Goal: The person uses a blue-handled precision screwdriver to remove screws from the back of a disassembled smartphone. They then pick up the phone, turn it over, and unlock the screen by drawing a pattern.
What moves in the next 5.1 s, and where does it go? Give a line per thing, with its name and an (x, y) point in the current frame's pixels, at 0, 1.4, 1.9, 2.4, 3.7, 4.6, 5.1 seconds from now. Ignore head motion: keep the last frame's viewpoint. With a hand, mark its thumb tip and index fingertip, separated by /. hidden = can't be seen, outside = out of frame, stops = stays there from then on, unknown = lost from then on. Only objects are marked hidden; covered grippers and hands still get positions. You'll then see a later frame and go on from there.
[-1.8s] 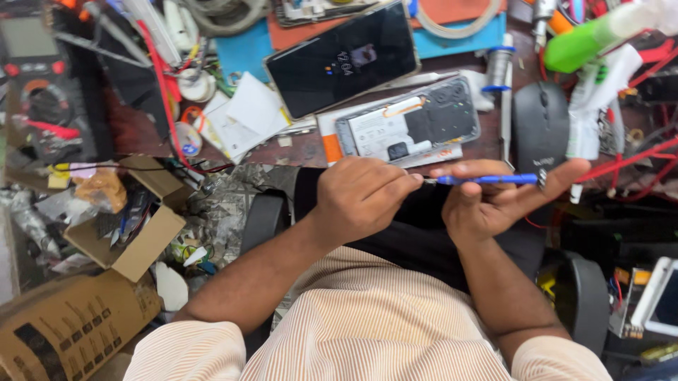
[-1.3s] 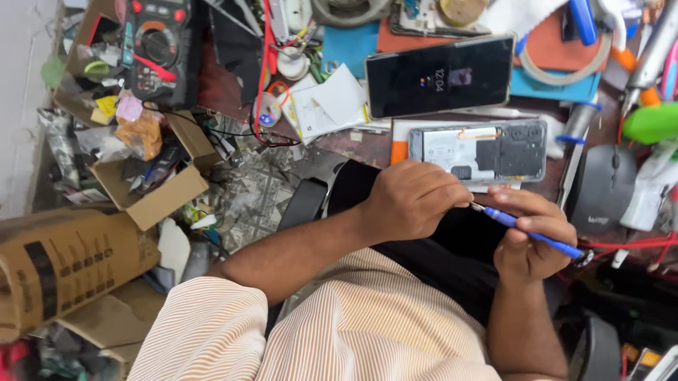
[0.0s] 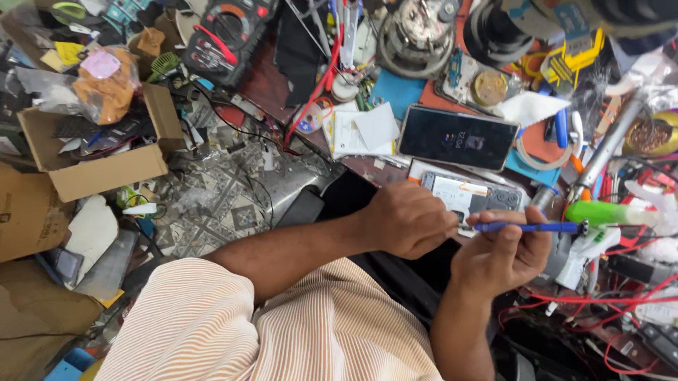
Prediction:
blue-handled precision screwdriver: (521, 226) (478, 261) (473, 255) (516, 282) (515, 323) (489, 305) (507, 297)
right hand: (517, 236)/(530, 212) (466, 263)/(482, 246) (463, 258)/(478, 241) (503, 282)/(523, 268) (502, 332)/(571, 340) (467, 300)/(494, 291) (490, 299)/(525, 289)

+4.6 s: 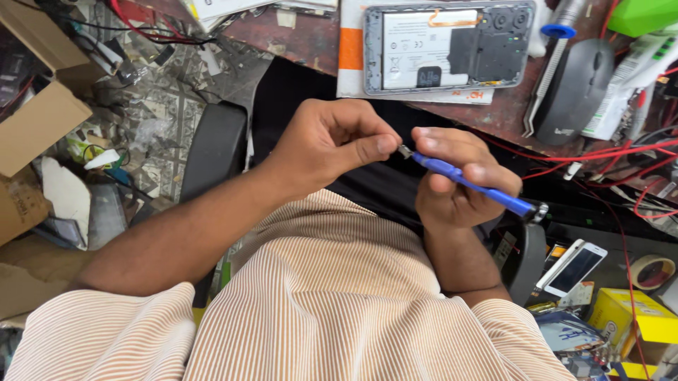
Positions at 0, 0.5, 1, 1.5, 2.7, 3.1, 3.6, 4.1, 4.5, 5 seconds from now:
blue-handled precision screwdriver: (469, 182) (496, 165) (540, 112) (503, 78) (441, 80) (414, 71) (405, 64) (404, 64) (418, 71) (422, 69)
left hand: (387, 145)/(394, 141) (366, 112)/(384, 100) (371, 99)/(362, 77) (360, 80)/(359, 78) (365, 82)/(356, 89) (364, 84)/(353, 86) (366, 83)/(353, 83) (363, 85)/(350, 83) (365, 86)/(353, 84) (365, 88)/(355, 81)
right hand: (437, 184)/(475, 163) (470, 175)/(524, 146) (503, 115)/(602, 81) (458, 79)/(618, 66) (416, 88)/(532, 74) (409, 82)/(460, 51) (406, 78)/(440, 64) (410, 67)/(430, 65) (419, 72)/(455, 61) (396, 70)/(460, 57)

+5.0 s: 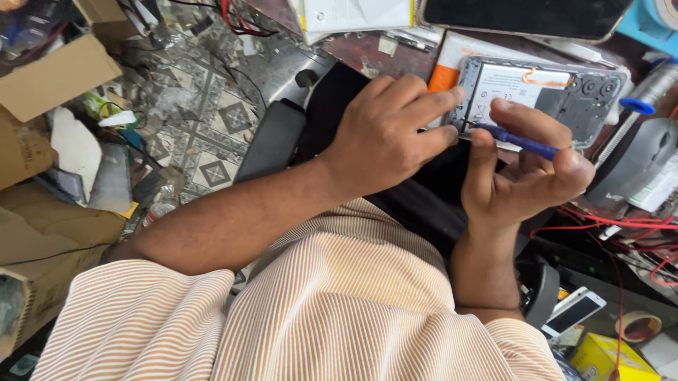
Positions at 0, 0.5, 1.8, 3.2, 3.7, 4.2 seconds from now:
blue-handled precision screwdriver: (518, 141) (510, 151) (561, 148) (569, 149) stops
left hand: (449, 137)/(442, 130) (450, 140)/(438, 133) (452, 152)/(450, 134) (439, 146)/(452, 131) (443, 146)/(451, 132) (444, 144)/(451, 131)
right hand: (487, 131)/(563, 145) (489, 134)/(550, 163) (530, 126)/(633, 159) (539, 130)/(643, 165) stops

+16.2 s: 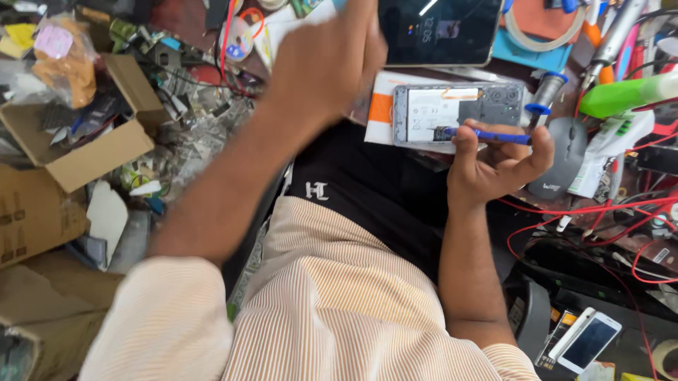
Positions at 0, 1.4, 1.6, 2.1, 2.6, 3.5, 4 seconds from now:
blue-handled precision screwdriver: (487, 135) (481, 170) (475, 174) (449, 153) (478, 124) (452, 86) (449, 92)
left hand: (373, 25)/(362, 8) (402, 165)/(404, 156) (401, 163)/(400, 155) (394, 143)/(388, 135) (393, 135)/(380, 102) (397, 143)/(392, 119) (398, 142)/(395, 118)
right hand: (464, 128)/(542, 131) (472, 181)/(572, 185) (460, 184)/(564, 191) (426, 152)/(497, 152) (458, 126)/(557, 124) (437, 92)/(522, 75) (435, 96)/(510, 79)

